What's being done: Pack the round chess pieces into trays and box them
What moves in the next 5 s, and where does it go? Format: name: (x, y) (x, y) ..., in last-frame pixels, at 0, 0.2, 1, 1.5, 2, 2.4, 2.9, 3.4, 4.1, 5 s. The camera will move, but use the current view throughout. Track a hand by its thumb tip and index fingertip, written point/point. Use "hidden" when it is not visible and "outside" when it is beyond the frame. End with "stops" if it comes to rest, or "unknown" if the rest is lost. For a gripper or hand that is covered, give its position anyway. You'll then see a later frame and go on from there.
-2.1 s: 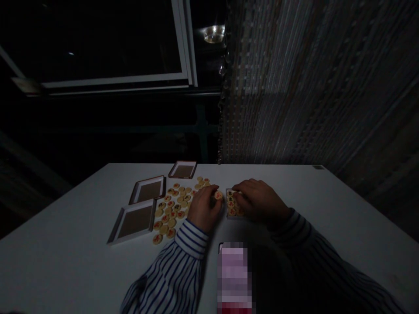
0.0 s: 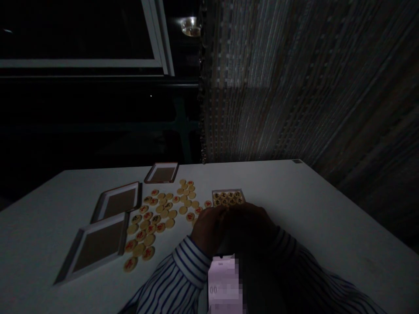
round wooden chess piece with red character: hidden hidden hidden hidden hidden hidden (225, 210) (226, 208) (236, 200) (234, 205)
left hand: (226, 216)/(227, 209) (226, 218)/(227, 211) (224, 217)/(223, 212) (227, 216)/(225, 211) (226, 217)/(226, 210) (226, 216)/(226, 210) (226, 214)/(226, 208) (221, 213)/(222, 207) (214, 212)/(216, 206) (213, 213)/(216, 208)
right hand: (232, 213)/(225, 214) (232, 215)/(227, 212) (232, 214)/(227, 214) (232, 213)/(229, 217) (233, 215)/(230, 210) (232, 214)/(228, 211) (227, 215)/(225, 217) (231, 210)/(231, 214) (238, 204)/(235, 197) (234, 206)/(234, 203)

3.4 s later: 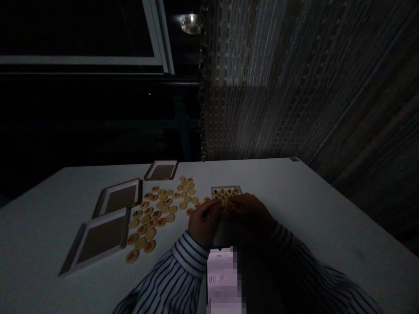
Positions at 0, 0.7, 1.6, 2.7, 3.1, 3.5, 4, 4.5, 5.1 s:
round wooden chess piece with red character: (225, 203) (234, 196) (232, 201) (232, 201) (232, 201) (233, 202) (233, 202) hidden hidden
right hand: (230, 205)/(230, 208) (236, 200)/(234, 193) (233, 201)/(232, 199) (236, 203)/(235, 203) (237, 204)/(235, 204) (237, 205)/(236, 205) (236, 204)/(236, 205) (240, 200)/(236, 197) (248, 201)/(245, 196)

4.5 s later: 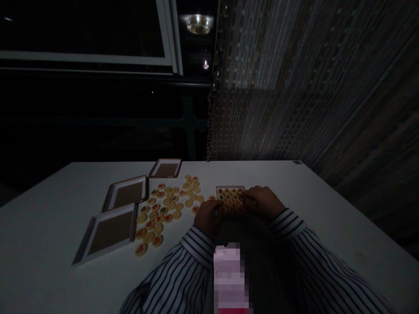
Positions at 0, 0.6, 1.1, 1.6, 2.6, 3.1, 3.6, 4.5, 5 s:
round wooden chess piece with red character: (212, 198) (212, 198) (212, 198) (212, 198) (212, 198) (213, 199) (214, 199) (214, 195) (221, 197)
left hand: (221, 208)/(224, 204) (223, 214)/(225, 207) (221, 217)/(224, 206) (220, 216)/(224, 206) (199, 195)/(197, 187) (214, 200)/(214, 193) (214, 200)/(214, 197) (217, 197)/(214, 194) (228, 200)/(223, 193)
right hand: (245, 199)/(241, 197) (253, 201)/(249, 196) (251, 203)/(245, 199) (251, 203)/(244, 199) (256, 198)/(250, 192) (252, 202)/(247, 197) (251, 202)/(247, 200) stops

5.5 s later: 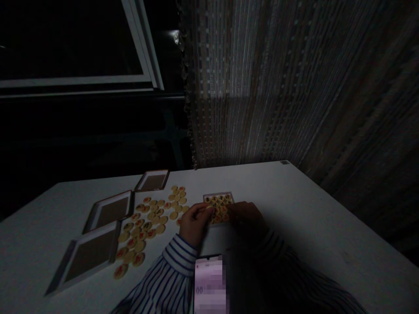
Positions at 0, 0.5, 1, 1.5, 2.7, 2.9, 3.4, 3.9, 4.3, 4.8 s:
round wooden chess piece with red character: (210, 209) (217, 214) (218, 212) (227, 204) (233, 205) stops
left hand: (213, 209)/(210, 206) (215, 209)/(215, 208) (214, 209)/(216, 210) (205, 207)/(205, 204) (208, 214)/(209, 208) stops
right hand: (229, 211)/(228, 210) (219, 221)/(217, 213) (217, 213)/(217, 214) (228, 209)/(227, 200) (234, 207)/(232, 203) stops

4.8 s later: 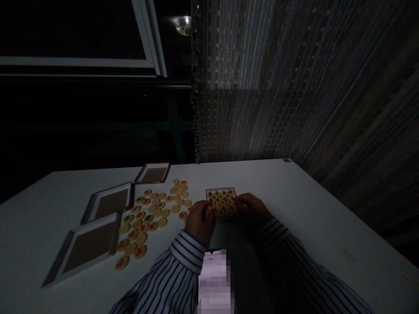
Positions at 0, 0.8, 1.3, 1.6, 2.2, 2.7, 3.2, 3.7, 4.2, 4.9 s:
left hand: (211, 209)/(212, 204) (211, 210)/(212, 204) (211, 210)/(212, 204) (211, 210)/(212, 204) (211, 210)/(212, 205) (212, 210)/(212, 205) (210, 209)/(211, 203) (212, 209)/(215, 205) (214, 214)/(217, 212) (194, 230)/(198, 229)
right hand: (238, 203)/(234, 200) (240, 211)/(240, 210) (241, 210)/(240, 209) (239, 203)/(236, 199) (237, 203)/(234, 201) (236, 203)/(235, 201) (242, 197)/(239, 197) (244, 197)/(241, 199) (244, 196)/(243, 199) (234, 202)/(232, 203)

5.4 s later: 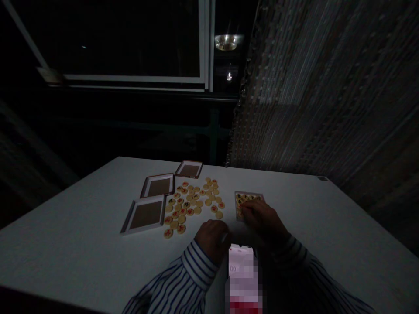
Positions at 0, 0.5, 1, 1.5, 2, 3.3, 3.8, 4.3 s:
left hand: (228, 234)/(230, 233) (227, 239)/(228, 240) (228, 241)/(227, 243) (226, 241)/(227, 241) (194, 208)/(195, 209) (182, 216)/(182, 213) (181, 218)/(182, 216) (179, 217)/(180, 212)
right hand: (246, 209)/(242, 208) (240, 218)/(236, 217) (240, 218)/(236, 216) (240, 219)/(236, 217) (231, 220)/(230, 224) (193, 215)/(188, 211) (194, 216)/(189, 213) (192, 216)/(186, 210)

